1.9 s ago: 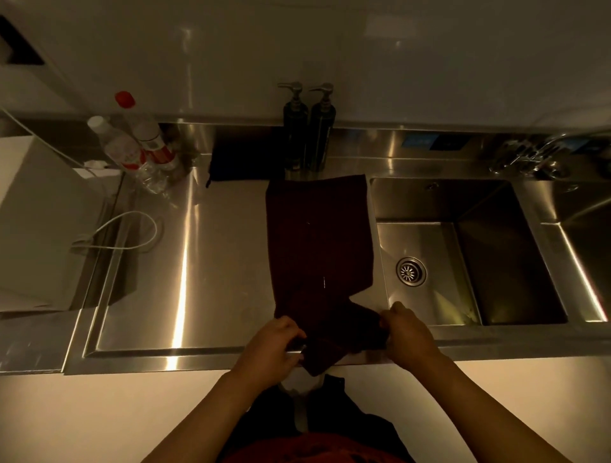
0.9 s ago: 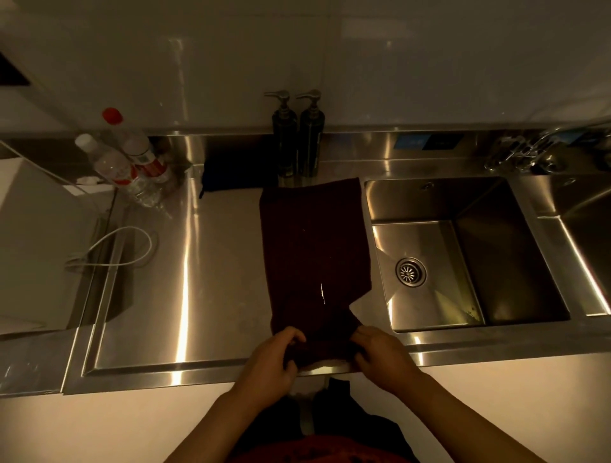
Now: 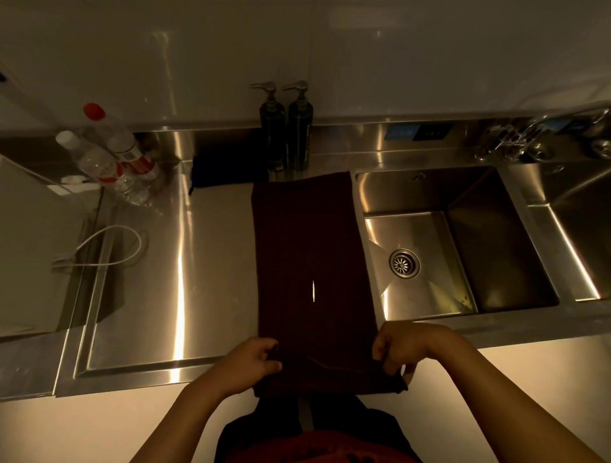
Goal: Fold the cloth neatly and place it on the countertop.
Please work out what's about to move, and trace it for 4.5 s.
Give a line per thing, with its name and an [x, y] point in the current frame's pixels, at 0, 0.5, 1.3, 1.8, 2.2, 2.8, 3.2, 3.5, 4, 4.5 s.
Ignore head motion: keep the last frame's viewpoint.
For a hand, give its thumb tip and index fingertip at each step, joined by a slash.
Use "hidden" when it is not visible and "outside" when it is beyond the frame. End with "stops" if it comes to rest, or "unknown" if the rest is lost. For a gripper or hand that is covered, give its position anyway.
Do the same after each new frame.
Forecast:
dark maroon cloth: [313, 282] [312, 262] [309, 242] [310, 238] [306, 234] [309, 278] stops
left hand: [281, 363]/[287, 359] [276, 279]/[276, 270] [251, 210]/[256, 190] [255, 188]/[248, 175] [283, 285]/[283, 261] [288, 343]/[287, 308] [269, 240]/[271, 231] [258, 226]/[263, 218] [249, 217]/[254, 218] [253, 218]/[256, 212]
right hand: [389, 369]/[380, 368] [361, 261]/[357, 257] [348, 189]/[348, 186] [341, 181]/[347, 168] [333, 262]/[331, 235] [338, 312]/[334, 278] [344, 224]/[341, 213] [345, 222]/[337, 212] [345, 211]/[342, 211] [347, 209]/[346, 206]

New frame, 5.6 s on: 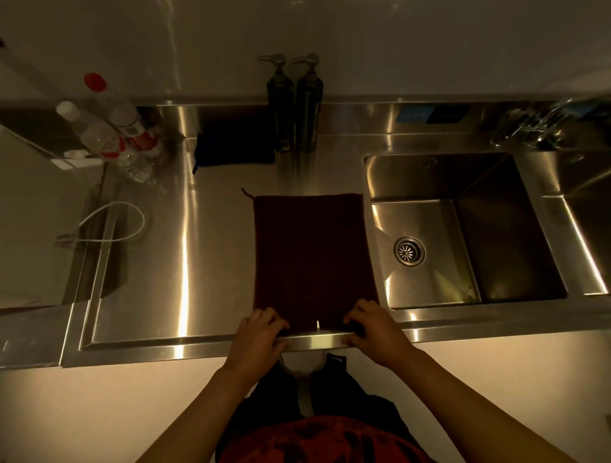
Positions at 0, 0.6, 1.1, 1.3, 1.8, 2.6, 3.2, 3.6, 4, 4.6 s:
dark maroon cloth: [312, 263] [313, 263] [313, 261] [312, 261] [313, 262] [313, 262] [312, 248] [311, 238] [313, 228] [311, 226]
left hand: [289, 342]/[288, 324] [289, 332]/[290, 328] [325, 330]/[326, 311] [326, 329]/[328, 316] [290, 334]/[291, 320] [295, 326]/[296, 326] [293, 287]/[295, 287] [293, 252]/[294, 254] [290, 209]/[291, 213] [289, 190]/[289, 196]
right hand: [344, 338]/[344, 322] [344, 326]/[343, 326] [344, 322]/[342, 323] [345, 321]/[343, 322] [360, 334]/[356, 325] [338, 327]/[336, 325] [342, 288]/[335, 289] [340, 260]/[330, 256] [337, 210]/[326, 200] [330, 194]/[326, 190]

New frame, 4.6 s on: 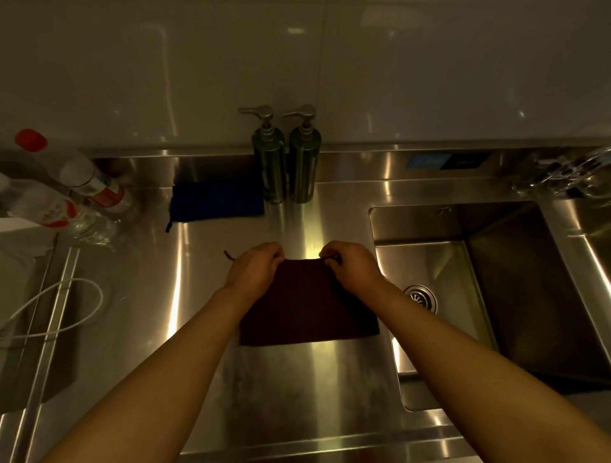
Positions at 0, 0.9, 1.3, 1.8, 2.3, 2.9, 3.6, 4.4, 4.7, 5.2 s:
dark maroon cloth: [306, 301] [301, 301] [304, 300] [301, 312] [306, 349] [311, 344] [312, 380] [313, 373] [315, 374] [308, 327]
left hand: [280, 255]/[280, 262] [241, 268]/[247, 262] [251, 351]/[256, 335] [244, 372]/[254, 364] [299, 432]/[301, 419] [225, 405]/[239, 385] [276, 457]/[273, 447] [291, 304]/[293, 280] [295, 302]/[295, 291] [273, 258]/[270, 258]
right hand: [329, 261]/[324, 254] [349, 284]/[344, 273] [360, 345]/[358, 329] [373, 329]/[368, 325] [342, 397]/[332, 379] [298, 435]/[290, 413] [335, 454]/[331, 436] [349, 312]/[351, 298] [350, 309]/[350, 302] [330, 256]/[330, 253]

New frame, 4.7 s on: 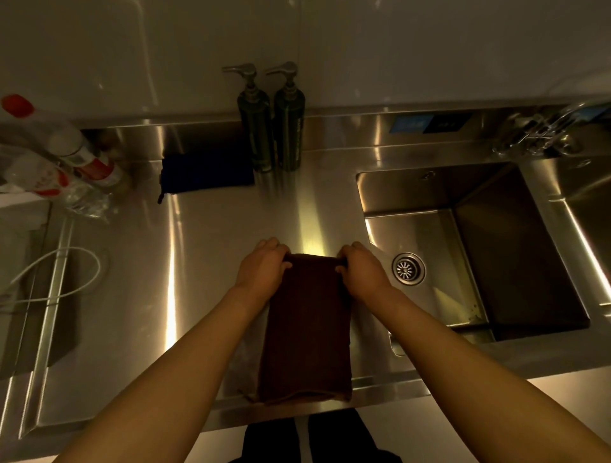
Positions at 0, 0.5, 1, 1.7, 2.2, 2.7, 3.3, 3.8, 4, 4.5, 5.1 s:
dark maroon cloth: [309, 327] [301, 284] [298, 277] [300, 284] [299, 282] [297, 277] [303, 284] [300, 319] [298, 318] [296, 295] [298, 289]
left hand: [288, 262]/[287, 253] [265, 222]/[262, 223] [283, 318]/[283, 309] [279, 350]/[278, 342] [272, 358]/[280, 333] [299, 348]/[313, 312] [279, 349]/[285, 338] [273, 388]/[280, 375] [265, 379]/[270, 368] [258, 274]/[259, 268] [268, 273]/[266, 259]
right hand: [340, 267]/[341, 261] [320, 217]/[319, 215] [329, 300]/[326, 289] [338, 349]/[333, 326] [343, 340]/[332, 326] [335, 330]/[333, 323] [350, 348]/[337, 332] [343, 379]/[338, 370] [340, 364]/[334, 357] [330, 267]/[323, 260] [322, 268]/[319, 258]

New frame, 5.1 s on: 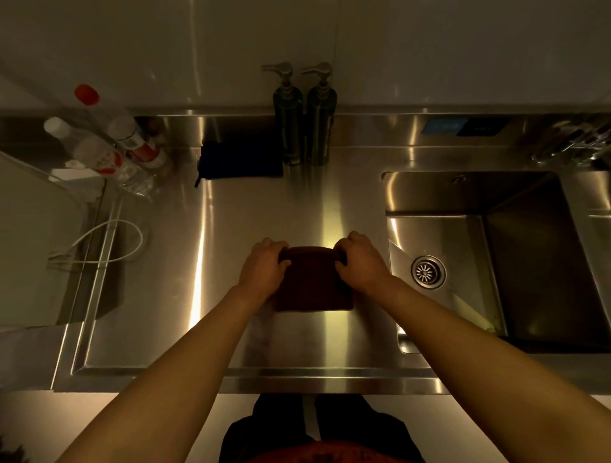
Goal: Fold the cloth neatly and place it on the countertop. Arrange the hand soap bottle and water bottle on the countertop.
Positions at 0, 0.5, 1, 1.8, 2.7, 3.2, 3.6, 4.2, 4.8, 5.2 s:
dark maroon cloth: [313, 279] [298, 273] [238, 211] [220, 161] [211, 170] stops
dark green pump soap bottle: [288, 122] [288, 122] [288, 122] [288, 122] [287, 119] [288, 119] [254, 120] [150, 104] [149, 116] [152, 122]
left hand: [287, 261]/[287, 247] [264, 262]/[263, 255] [209, 197]/[209, 189] [208, 155]/[208, 138] [286, 128]/[265, 92] [301, 122]/[286, 93] [265, 117]/[244, 84] [153, 109]/[128, 76] [126, 132]/[112, 109] [128, 160]/[119, 141]
right hand: [338, 261]/[337, 252] [326, 253]/[324, 247] [274, 192]/[271, 183] [247, 160]/[242, 144] [317, 157]/[309, 146] [318, 136]/[315, 118] [258, 136]/[264, 101] [145, 119]/[145, 86] [144, 128]/[145, 100] [146, 133]/[151, 102]

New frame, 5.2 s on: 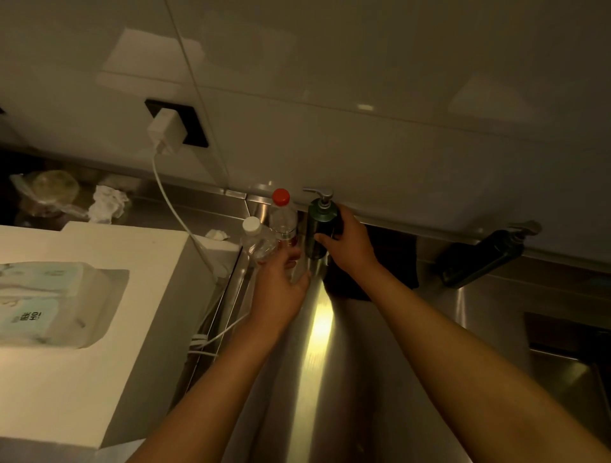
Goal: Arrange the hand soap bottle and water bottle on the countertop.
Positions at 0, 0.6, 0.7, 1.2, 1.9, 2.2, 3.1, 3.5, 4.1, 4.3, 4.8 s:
dark green pump soap bottle: [321, 225] [324, 225] [324, 225] [326, 213] stops
dark green pump soap bottle: [489, 255] [489, 255] [489, 255] [489, 255] [491, 252] [487, 262] [351, 262] [319, 247] stops
left hand: [309, 269]/[303, 248] [310, 288]/[304, 262] [312, 286]/[305, 261] [397, 278]/[392, 254] [513, 269]/[502, 234] [510, 277]/[501, 242] [367, 278]/[350, 236] [328, 259]/[314, 225] [326, 257]/[316, 226] [325, 261]/[317, 229] [323, 261]/[314, 225]
right hand: [315, 236]/[327, 207] [317, 235]/[330, 209] [320, 237]/[334, 210] [417, 267]/[431, 242] [555, 285]/[560, 268] [546, 297]/[555, 275] [353, 287]/[360, 248] [321, 263]/[324, 231] [320, 261]/[323, 233] [321, 265]/[325, 239] [320, 263]/[326, 241]

